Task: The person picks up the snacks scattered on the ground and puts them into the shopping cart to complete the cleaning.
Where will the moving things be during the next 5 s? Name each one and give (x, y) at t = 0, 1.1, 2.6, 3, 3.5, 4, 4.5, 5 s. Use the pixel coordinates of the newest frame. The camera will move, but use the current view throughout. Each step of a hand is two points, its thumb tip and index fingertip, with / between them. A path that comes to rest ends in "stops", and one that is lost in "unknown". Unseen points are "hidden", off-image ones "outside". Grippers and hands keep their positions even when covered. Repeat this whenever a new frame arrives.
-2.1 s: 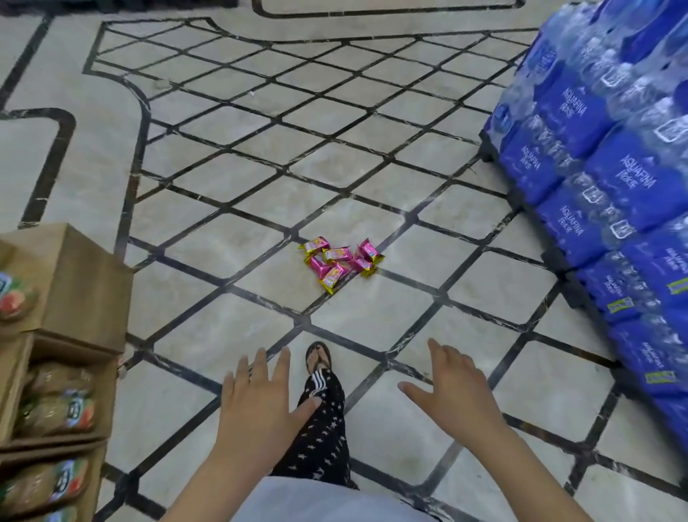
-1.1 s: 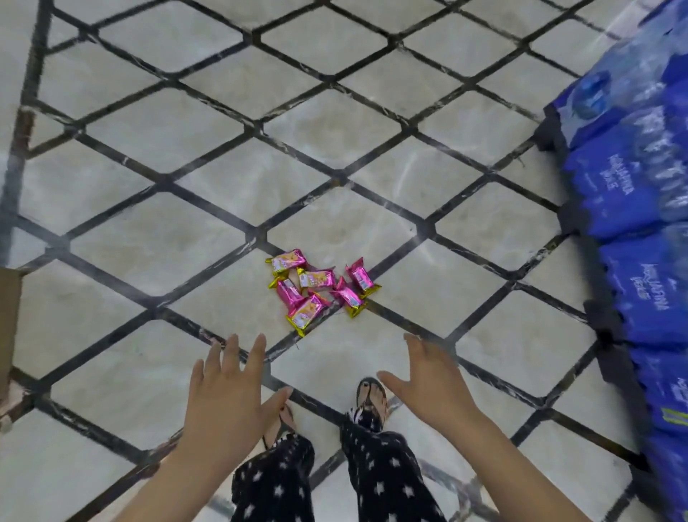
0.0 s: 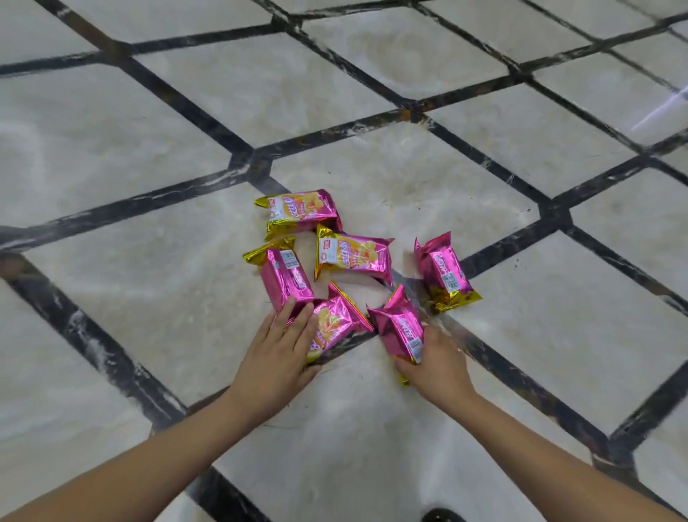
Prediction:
pink and gold snack packet: (333, 322) (240, 69) hidden hidden hidden hidden hidden hidden
pink and gold snack packet: (401, 332) (418, 141) hidden hidden hidden hidden hidden hidden
left hand: (321, 365)/(308, 323) (288, 111)/(206, 66) unknown
right hand: (390, 356)/(417, 331) (408, 158)/(412, 184) unknown

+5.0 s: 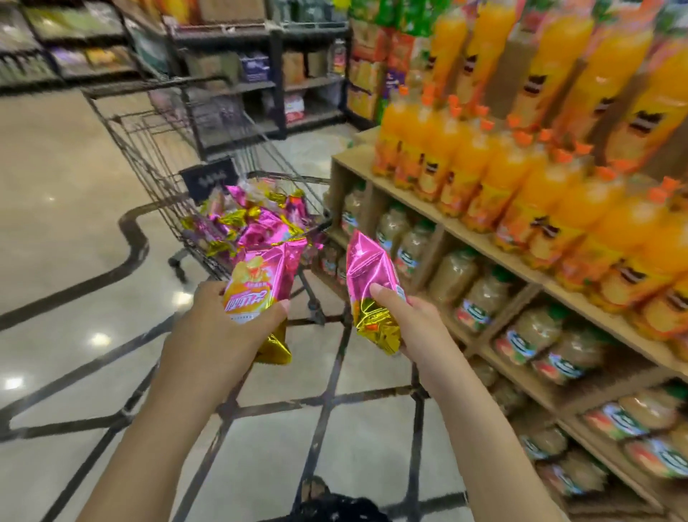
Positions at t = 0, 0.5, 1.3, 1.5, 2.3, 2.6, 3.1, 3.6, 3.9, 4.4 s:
pink and gold snack packet: (261, 295) (156, 208) (166, 134) (187, 125) (216, 143) (216, 158) hidden hidden hidden hidden
pink and gold snack packet: (373, 291) (249, 226) (246, 164) (254, 154) (229, 175) (229, 195) hidden hidden hidden hidden
left hand: (286, 293)/(237, 285) (176, 207)/(138, 207) (179, 133)/(156, 134) (200, 131)/(176, 125) (215, 147)/(209, 142) (224, 153)/(227, 145) (247, 191)/(267, 183) (275, 282)/(309, 269) (305, 345)/(352, 324) (482, 457)/(524, 438)
right hand: (367, 285)/(367, 301) (236, 209)/(252, 242) (232, 142)/(260, 183) (242, 132)/(264, 169) (224, 170)/(231, 181) (224, 186)/(247, 205) (246, 219)/(269, 243) (266, 323)/(288, 370) (285, 402)/(301, 475) (461, 521)/outside

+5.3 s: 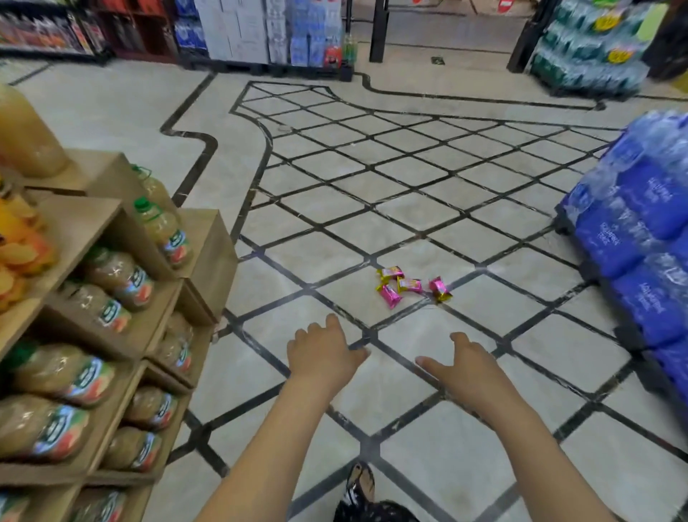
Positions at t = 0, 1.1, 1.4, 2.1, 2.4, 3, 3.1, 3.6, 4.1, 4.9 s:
pink and gold snack packet: (389, 294) (389, 294) (389, 294) (389, 294) (389, 294) (389, 294) (389, 294) (390, 294) (390, 294) (397, 238)
pink and gold snack packet: (440, 288) (440, 288) (440, 288) (440, 288) (440, 288) (440, 288) (440, 288) (439, 290) (440, 285) (422, 238)
left hand: (371, 344)/(331, 319) (429, 148)/(404, 143) (453, 121)/(427, 113) (452, 158)/(436, 151) (431, 217)/(415, 211) (394, 277)/(369, 273) (393, 280)/(367, 279) (396, 290)/(389, 293) (396, 292)/(389, 295) (405, 241)/(397, 238)
right hand: (416, 353)/(453, 333) (453, 152)/(474, 150) (471, 130)/(489, 126) (478, 164)/(488, 160) (446, 223)/(457, 217) (426, 281)/(441, 277) (429, 282)/(445, 279) (433, 288)/(440, 289) (433, 282)/(441, 284) (420, 237)/(420, 240)

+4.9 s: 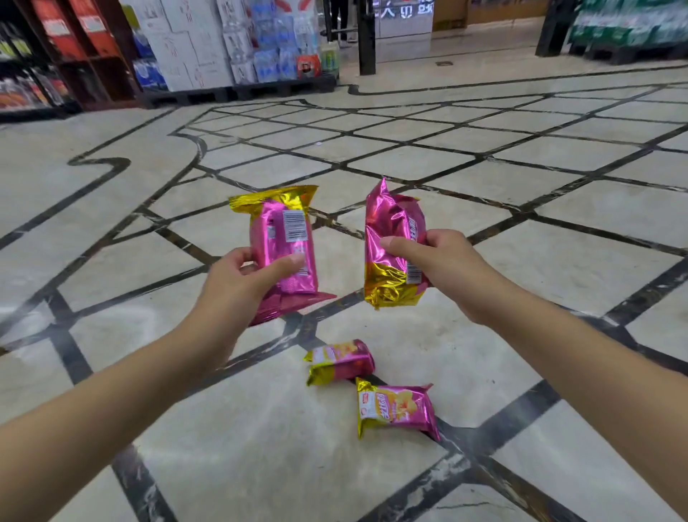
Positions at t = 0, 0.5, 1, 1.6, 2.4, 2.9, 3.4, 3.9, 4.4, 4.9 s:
pink and gold snack packet: (282, 253) (118, 237) hidden hidden hidden hidden hidden hidden hidden hidden
pink and gold snack packet: (393, 246) (267, 186) hidden hidden hidden hidden hidden hidden hidden hidden
left hand: (304, 260)/(287, 252) (131, 228)/(128, 231) unknown
right hand: (378, 240)/(387, 256) (244, 172)/(265, 199) unknown

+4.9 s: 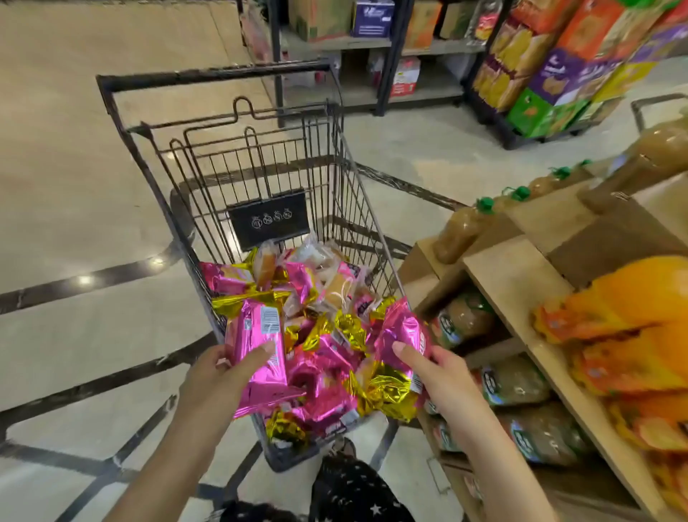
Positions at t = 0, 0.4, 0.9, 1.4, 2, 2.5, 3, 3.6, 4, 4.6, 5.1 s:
pink and gold snack packet: (257, 351) (251, 276) (242, 234) hidden hidden hidden hidden hidden hidden hidden hidden
pink and gold snack packet: (397, 358) (347, 280) (291, 279) hidden hidden hidden hidden hidden hidden hidden hidden
left hand: (271, 340)/(255, 343) (266, 271)/(254, 282) (259, 240)/(242, 244) (321, 351)/(339, 304) outside outside unknown
right hand: (394, 345)/(394, 356) (338, 268)/(351, 294) (295, 273)/(301, 287) (355, 405)/(408, 431) outside unknown

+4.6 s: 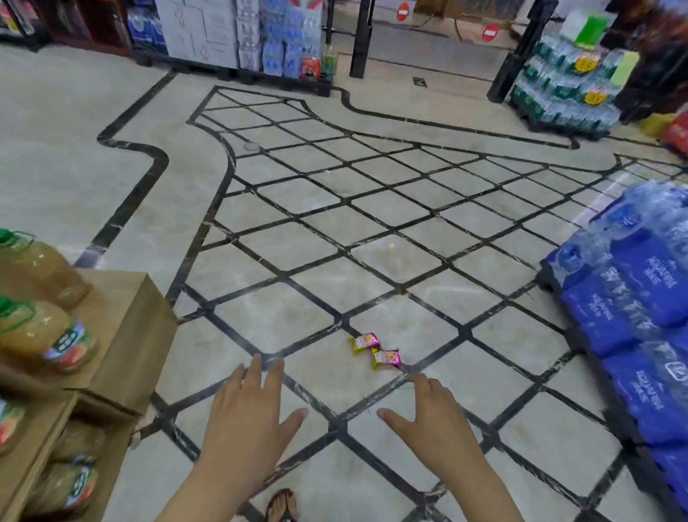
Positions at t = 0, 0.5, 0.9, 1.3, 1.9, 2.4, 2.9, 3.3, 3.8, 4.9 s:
pink and gold snack packet: (364, 342) (364, 342) (364, 342) (364, 342) (364, 342) (364, 342) (365, 341) (360, 329) (355, 299) (369, 180)
pink and gold snack packet: (387, 357) (387, 357) (387, 357) (387, 357) (387, 357) (387, 357) (381, 359) (382, 345) (387, 305) (425, 180)
left hand: (310, 395)/(280, 344) (361, 278)/(341, 248) (400, 230)/(383, 209) (393, 224)/(384, 208) (368, 290)/(363, 276) (368, 323)/(367, 304) (368, 346)/(366, 333) (364, 332)/(361, 320) (361, 295)/(355, 291) (380, 172)/(369, 172)
right hand: (377, 404)/(405, 370) (421, 289)/(441, 279) (452, 229)/(466, 226) (433, 217)/(445, 213) (386, 304)/(397, 300) (379, 332)/(391, 323) (383, 363)/(388, 352) (378, 348)/(388, 348) (384, 300)/(387, 303) (419, 173)/(417, 181)

